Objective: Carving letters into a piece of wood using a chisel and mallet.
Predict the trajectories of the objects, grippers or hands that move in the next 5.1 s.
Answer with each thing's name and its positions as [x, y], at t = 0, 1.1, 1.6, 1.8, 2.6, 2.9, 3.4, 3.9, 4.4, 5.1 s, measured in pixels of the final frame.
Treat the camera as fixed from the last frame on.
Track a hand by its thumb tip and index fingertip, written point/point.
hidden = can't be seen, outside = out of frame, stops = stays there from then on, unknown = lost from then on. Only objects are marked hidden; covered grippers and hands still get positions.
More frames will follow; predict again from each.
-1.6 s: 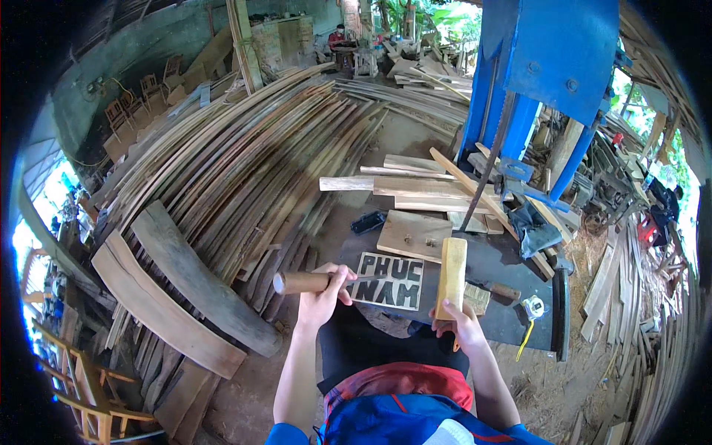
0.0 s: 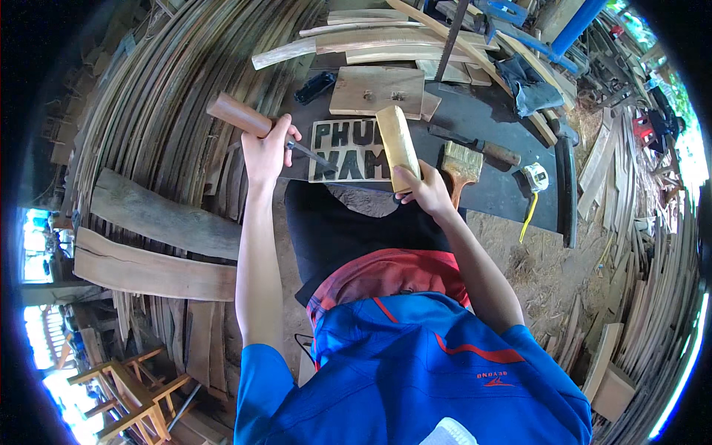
wood-handled chisel: [267, 131] [290, 113] [302, 108] [318, 97] [300, 119] [322, 99] [308, 134] [310, 106] [316, 114] [319, 117]
pale wooden block mallet: [399, 150] [398, 150] [398, 150] [398, 150] [398, 150] [398, 150] [399, 150] [400, 150] [368, 37] [349, 70]
left hand: [287, 115]/[290, 129] [315, 106]/[314, 124] [325, 103]/[321, 119] [341, 99]/[333, 118] [327, 116]/[321, 136] [345, 99]/[335, 121] [335, 126]/[333, 143] [335, 99]/[330, 124] [340, 112]/[335, 136] [341, 119]/[336, 139]
right hand: [399, 168]/[399, 174] [398, 168]/[399, 174] [397, 168]/[399, 173] [398, 168]/[399, 174] [398, 168]/[399, 174] [397, 167]/[398, 173] [398, 168]/[398, 172] [399, 167]/[398, 171] [380, 103]/[416, 60] [385, 112]/[413, 73]

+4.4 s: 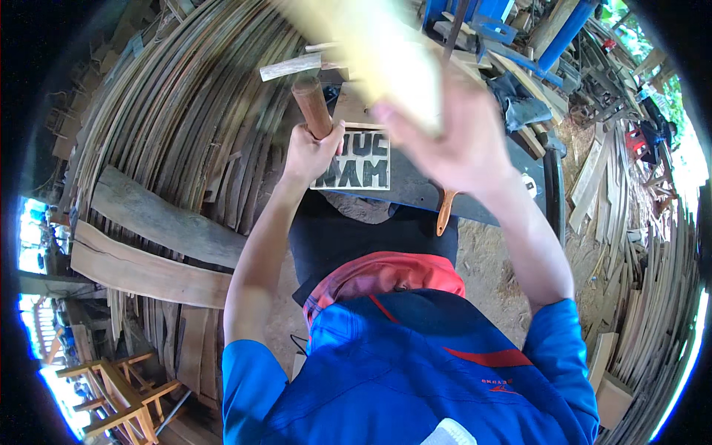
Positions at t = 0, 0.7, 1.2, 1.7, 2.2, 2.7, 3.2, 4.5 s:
wood-handled chisel: [320, 125] [323, 128] [337, 128] [269, 218] [276, 224] [290, 222] [275, 211] [281, 132]
pale wooden block mallet: [373, 56] [356, 84] [374, 54] [402, 166] [389, 169] stops
left hand: [343, 124]/[337, 146] [343, 131]/[338, 149] [356, 133]/[348, 148] [290, 199]/[295, 188] [287, 208]/[295, 204] [307, 204]/[309, 201] [297, 187]/[302, 193] [299, 111]/[285, 134]
right hand: [381, 112]/[413, 77] [385, 120]/[410, 88] [404, 110]/[428, 86] [409, 180]/[414, 183] [395, 182]/[398, 187] stops

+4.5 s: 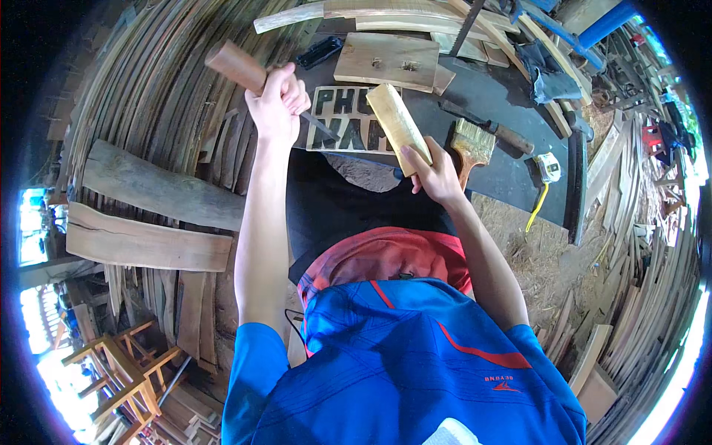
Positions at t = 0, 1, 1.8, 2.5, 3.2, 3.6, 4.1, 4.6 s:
wood-handled chisel: [270, 89] [274, 109] [284, 88] [304, 70] [298, 86] [287, 115] [272, 138] [254, 139]
left hand: [293, 64]/[276, 91] [307, 93]/[289, 111] [311, 69]/[299, 90] [332, 55]/[319, 79] [325, 66]/[313, 94] [311, 91]/[297, 117] [296, 110]/[285, 131] [268, 113]/[265, 139]

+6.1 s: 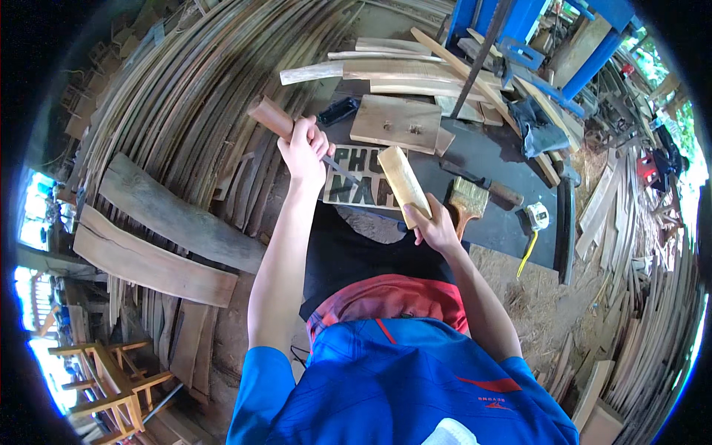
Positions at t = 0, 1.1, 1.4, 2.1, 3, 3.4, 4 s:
wood-handled chisel: [300, 137] [308, 167] [313, 207] [280, 215] [289, 173] [327, 126] [314, 142]
left hand: [312, 116]/[304, 139] [328, 147]/[323, 164] [331, 184]/[327, 200] [294, 197]/[291, 212] [312, 156]/[300, 176] [352, 115]/[345, 130] [335, 121]/[329, 149]

